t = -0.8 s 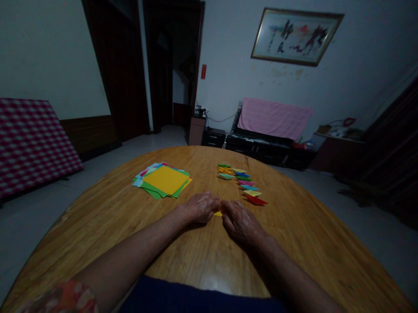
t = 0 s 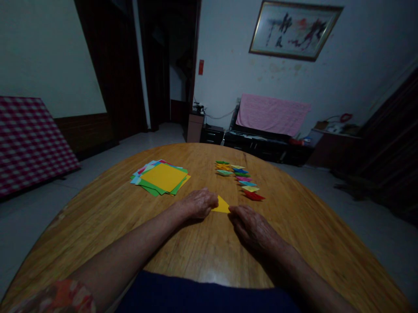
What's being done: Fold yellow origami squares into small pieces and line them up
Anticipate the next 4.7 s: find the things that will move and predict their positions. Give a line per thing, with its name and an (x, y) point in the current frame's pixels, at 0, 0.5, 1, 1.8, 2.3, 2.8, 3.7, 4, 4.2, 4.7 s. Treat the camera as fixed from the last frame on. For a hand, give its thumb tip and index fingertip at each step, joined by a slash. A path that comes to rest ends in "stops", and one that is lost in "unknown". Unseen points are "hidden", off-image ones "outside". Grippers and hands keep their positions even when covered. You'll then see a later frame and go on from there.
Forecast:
left hand: (209, 207)/(215, 208) (209, 206)/(217, 207) (212, 207)/(212, 210) (215, 206)/(213, 209) (216, 206)/(215, 207) (218, 204)/(214, 205) (215, 202)/(213, 206) unknown
right hand: (236, 218)/(230, 216) (228, 213)/(223, 213) (227, 208)/(222, 209) (228, 209)/(222, 208) (226, 207)/(222, 212) (226, 208)/(222, 206) (227, 206)/(224, 207) (227, 205)/(223, 206) (226, 206)/(223, 206) (220, 204)/(217, 207)

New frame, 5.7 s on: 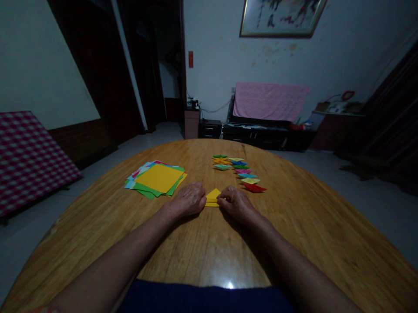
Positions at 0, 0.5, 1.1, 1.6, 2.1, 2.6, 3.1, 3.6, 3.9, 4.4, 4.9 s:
left hand: (205, 196)/(201, 201) (214, 198)/(209, 201) stops
right hand: (220, 199)/(217, 202) (221, 200)/(219, 202) (232, 202)/(229, 205) (231, 199)/(232, 205) (232, 199)/(232, 203) (234, 199)/(235, 205) (234, 199)/(236, 204) (234, 199)/(235, 204) (231, 198)/(228, 201) (226, 200)/(227, 205) (228, 199)/(230, 200)

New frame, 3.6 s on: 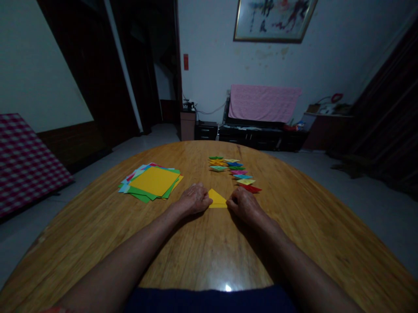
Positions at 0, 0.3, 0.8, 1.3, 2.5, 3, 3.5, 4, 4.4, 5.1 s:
right hand: (230, 200)/(231, 205) (227, 199)/(225, 202) (222, 202)/(224, 206) (224, 200)/(226, 202) (215, 200)/(211, 199) stops

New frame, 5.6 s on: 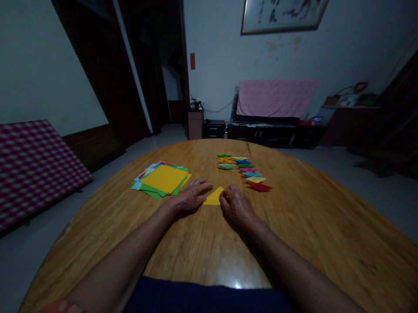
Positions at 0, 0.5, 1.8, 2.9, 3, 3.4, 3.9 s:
folded yellow origami paper: (216, 197) (218, 196) (221, 196) (227, 181) (227, 181) (222, 192) (221, 192)
left hand: (204, 197)/(213, 186) (209, 194)/(210, 185) (214, 196)/(214, 191) (220, 185)/(218, 185) (218, 185)/(216, 179) (217, 195)/(222, 194) (218, 197)/(218, 200)
right hand: (223, 195)/(222, 198) (223, 196)/(222, 199) (224, 200)/(230, 199) (228, 186)/(225, 187) (230, 187)/(226, 189) (227, 194)/(224, 192) (224, 197)/(224, 198)

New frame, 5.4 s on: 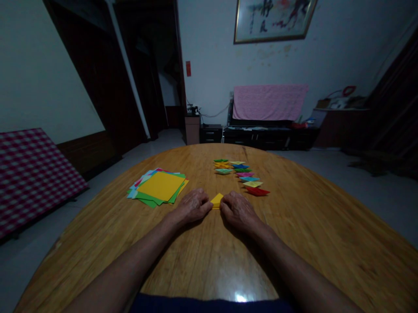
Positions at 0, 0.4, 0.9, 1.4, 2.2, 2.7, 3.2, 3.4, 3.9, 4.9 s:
left hand: (210, 202)/(205, 208) (208, 201)/(203, 207) (207, 201)/(202, 207) (207, 202)/(202, 207) (207, 202)/(202, 207) (207, 202)/(203, 208) (207, 204)/(204, 207) (207, 204)/(204, 206) (204, 205)/(204, 206) (213, 205)/(212, 198)

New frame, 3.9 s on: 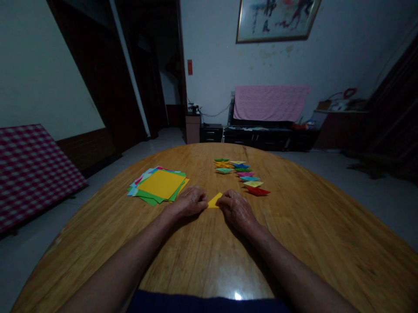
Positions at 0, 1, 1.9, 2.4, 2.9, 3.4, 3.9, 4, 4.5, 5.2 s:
folded yellow origami paper: (216, 201) (216, 199) (216, 201) (220, 199) (224, 201) stops
left hand: (205, 204)/(204, 205) (214, 204)/(213, 197) (200, 206)/(209, 191) (214, 205)/(220, 199) (215, 205)/(219, 206) (216, 206)/(221, 209) (217, 208)/(224, 209) (219, 209)/(226, 209) stops
right hand: (221, 203)/(216, 205) (220, 203)/(216, 206) (222, 204)/(216, 205) (223, 203)/(217, 204) (234, 204)/(231, 208) (232, 204)/(231, 209) (238, 202)/(241, 207) stops

